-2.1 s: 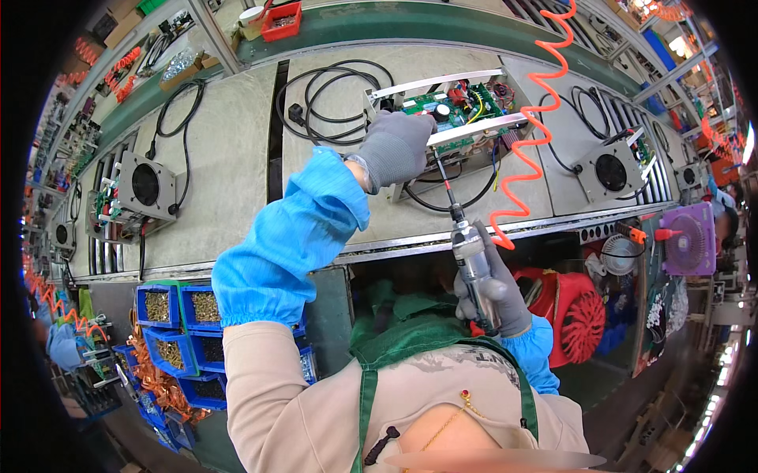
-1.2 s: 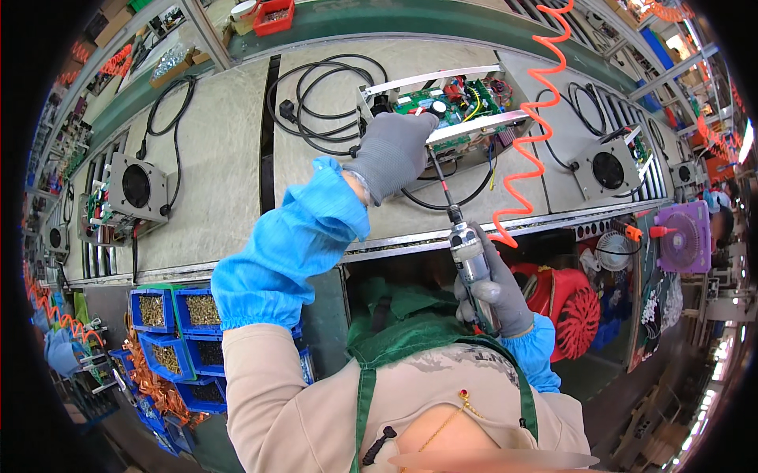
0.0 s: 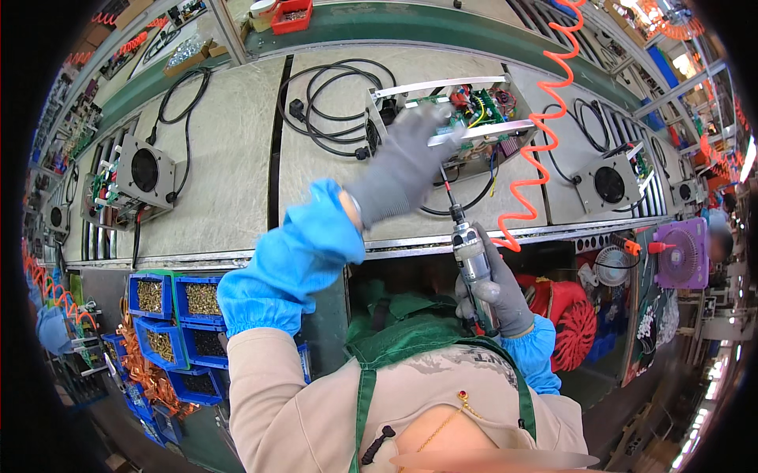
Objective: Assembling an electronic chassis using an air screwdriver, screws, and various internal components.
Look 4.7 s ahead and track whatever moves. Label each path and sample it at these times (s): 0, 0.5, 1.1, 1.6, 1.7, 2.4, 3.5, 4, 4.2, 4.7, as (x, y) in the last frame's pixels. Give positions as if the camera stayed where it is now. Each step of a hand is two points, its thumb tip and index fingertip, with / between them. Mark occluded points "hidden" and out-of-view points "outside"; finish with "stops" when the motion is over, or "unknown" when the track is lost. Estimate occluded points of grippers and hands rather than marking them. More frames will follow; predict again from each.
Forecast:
silver air screwdriver: (473, 260) (538, 246) (490, 204) (467, 198) (465, 198) (571, 148) (603, 113) (586, 104) (585, 102) (575, 92)
left hand: (432, 178)/(469, 140) (514, 248)/(520, 215) (453, 234)/(447, 207) (209, 336)/(201, 333) (217, 335)/(205, 334) (208, 342)/(199, 344) (377, 225)/(361, 209) (423, 184)/(415, 165) (425, 182)/(421, 166) (417, 183)/(402, 162)
right hand: (477, 287)/(476, 232) (512, 325)/(514, 307) (452, 230)/(447, 204) (437, 225)/(429, 198) (436, 225)/(428, 197) (547, 176)/(535, 137) (614, 128)/(607, 78) (592, 106)/(572, 53) (591, 102)/(569, 51) (581, 93)/(558, 47)

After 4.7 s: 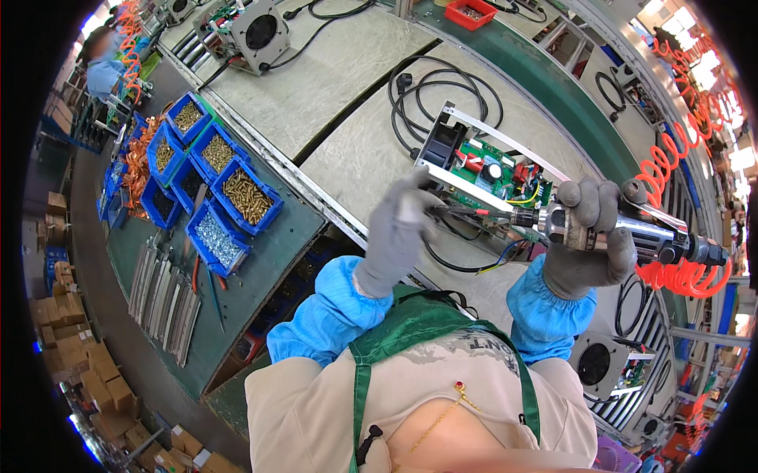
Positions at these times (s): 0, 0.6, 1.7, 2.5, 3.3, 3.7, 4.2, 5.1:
silver air screwdriver: (618, 234) (616, 205) (558, 159) (498, 75) (606, 126) (612, 140) (612, 126) (591, 96)
open metal chassis with green circuit board: (491, 175) (495, 188) (491, 188) (489, 187) (495, 190) (495, 190) (495, 190) (497, 197)
left hand: (415, 199)/(424, 176) (457, 205)/(414, 151) (462, 200)/(435, 153) (449, 222)/(425, 169) (368, 189)/(372, 173) (426, 162)/(433, 149) (434, 145)/(445, 139) (470, 94)/(497, 128)
right hand: (624, 240)/(636, 176) (616, 202)/(633, 135) (509, 160)/(518, 76) (449, 105)/(443, 53) (615, 126)/(597, 29) (619, 151)/(617, 73) (617, 125)/(619, 58) (581, 98)/(591, 49)

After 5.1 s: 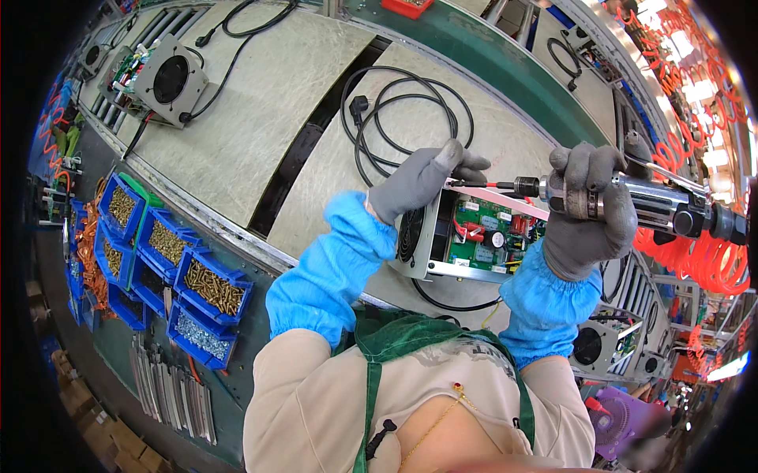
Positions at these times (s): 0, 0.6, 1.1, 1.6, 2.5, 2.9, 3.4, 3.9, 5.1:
silver air screwdriver: (628, 202) (607, 157) (592, 147) (586, 138) (596, 142) (588, 158) (577, 156) (588, 155) (673, 277)
left hand: (451, 138)/(479, 163) (472, 131)/(490, 165) (474, 135)/(487, 169) (477, 135)/(491, 171) (490, 138)/(494, 181) (494, 144)/(495, 181) (496, 151)/(495, 187) (434, 156)/(449, 161) (154, 271)/(153, 267)
right hand: (617, 203)/(635, 129) (583, 166)/(578, 67) (560, 156)/(554, 51) (545, 151)/(540, 71) (581, 142)/(575, 101) (557, 172)/(560, 109) (539, 180)/(549, 112) (565, 154)/(551, 76) (693, 299)/(722, 237)

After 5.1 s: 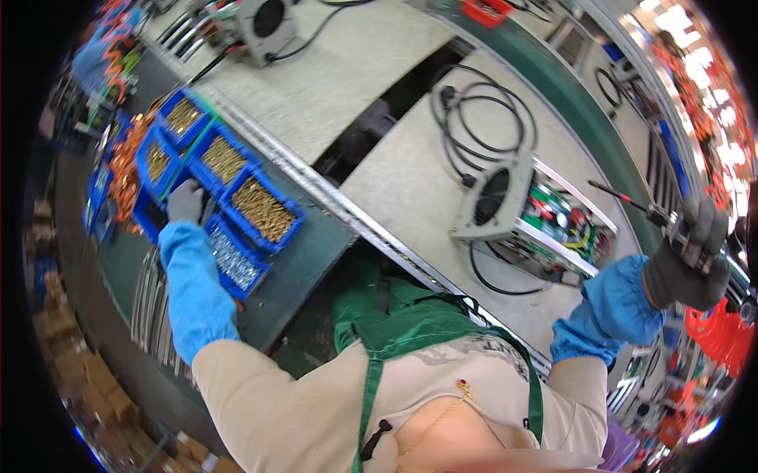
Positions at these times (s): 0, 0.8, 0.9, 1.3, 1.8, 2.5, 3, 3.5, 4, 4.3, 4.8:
silver air screwdriver: (699, 246) (691, 357) (691, 358) (684, 344) (679, 326) (686, 321) (695, 304) (694, 288) (688, 274) (688, 270) (694, 246)
open metal chassis with green circuit board: (545, 222) (545, 222) (545, 222) (545, 222) (545, 222) (561, 233) (559, 234) (550, 235) (543, 235) stops
left hand: (198, 189)/(197, 186) (456, 229)/(471, 215) (560, 270)/(569, 257) (602, 293)/(609, 282) (594, 278)/(606, 259) (596, 235)/(599, 230) (610, 223)/(607, 218) (606, 228)/(597, 222) (599, 229)/(592, 220) (595, 240)/(602, 228) (599, 233)/(602, 227)
right hand: (715, 264)/(733, 212) (686, 380)/(712, 348) (687, 371)/(715, 344) (683, 351)/(706, 320) (680, 332)/(698, 302) (691, 324)/(702, 299) (696, 308)/(710, 283) (691, 282)/(707, 258) (681, 268)/(696, 237) (681, 262)/(695, 232) (685, 240)/(690, 204)

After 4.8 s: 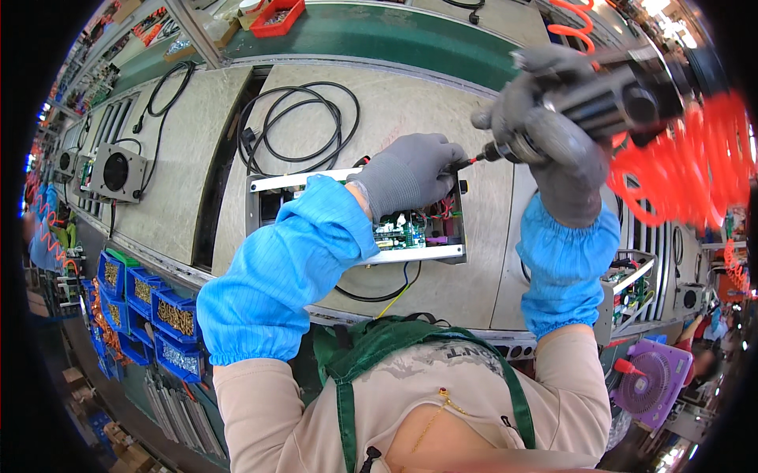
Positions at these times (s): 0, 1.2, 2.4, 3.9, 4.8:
silver air screwdriver: (586, 109) (536, 68) (661, 220) (635, 283) (644, 288)
open metal chassis with green circuit board: (379, 223) (377, 224) (349, 219) stops
black cable with yellow-green ground wire: (384, 298) (384, 298) (384, 298) (384, 298) (404, 287)
left hand: (446, 178)/(454, 164) (439, 178)/(435, 162) (200, 314)/(195, 312) (348, 301)/(344, 279) (400, 307)/(416, 293)
right hand: (544, 112)/(523, 38) (491, 80)/(477, 77) (682, 249)/(690, 160) (657, 300)/(668, 215) (652, 295)/(661, 230)

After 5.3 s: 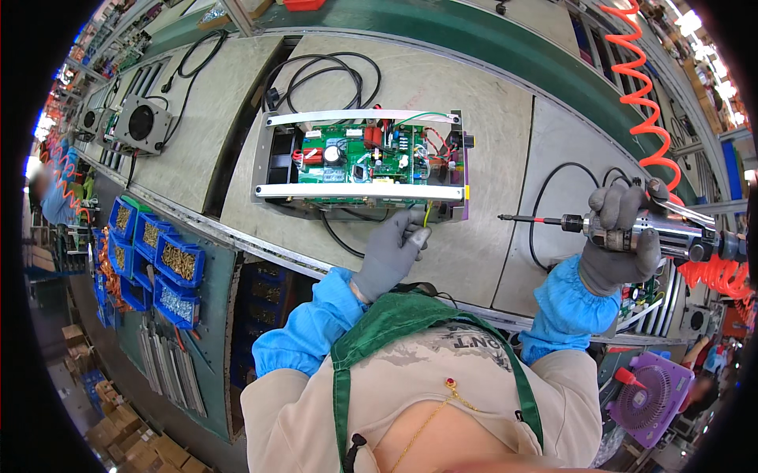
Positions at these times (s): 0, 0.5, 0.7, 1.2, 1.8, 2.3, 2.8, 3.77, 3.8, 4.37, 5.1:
silver air screwdriver: (642, 234) (603, 192) (559, 185) (469, 197) (472, 173) (498, 158) (515, 182) (649, 181) (644, 179) (634, 175) (582, 169)
black cable with yellow-green ground wire: (424, 220) (431, 214) (432, 214) (426, 222) (400, 240) (412, 222) (411, 223) (407, 225) (405, 225) (402, 224) (413, 225)
left hand: (425, 235)/(426, 217) (439, 213)/(439, 209) (441, 208)/(440, 209) (438, 208)/(446, 203) (381, 257)/(380, 241) (400, 231)/(395, 222) (452, 182)/(461, 144) (446, 186)/(458, 180) (445, 187)/(458, 180) (447, 190)/(457, 179) (459, 191)/(464, 178)
right hand: (651, 240)/(652, 173) (583, 216)/(570, 147) (519, 222)/(506, 164) (480, 225)/(457, 170) (474, 228)/(461, 192) (484, 211)/(464, 162) (499, 232)/(473, 181) (656, 208)/(666, 74) (655, 199)/(663, 69) (642, 192)/(645, 66) (519, 211)/(535, 77)

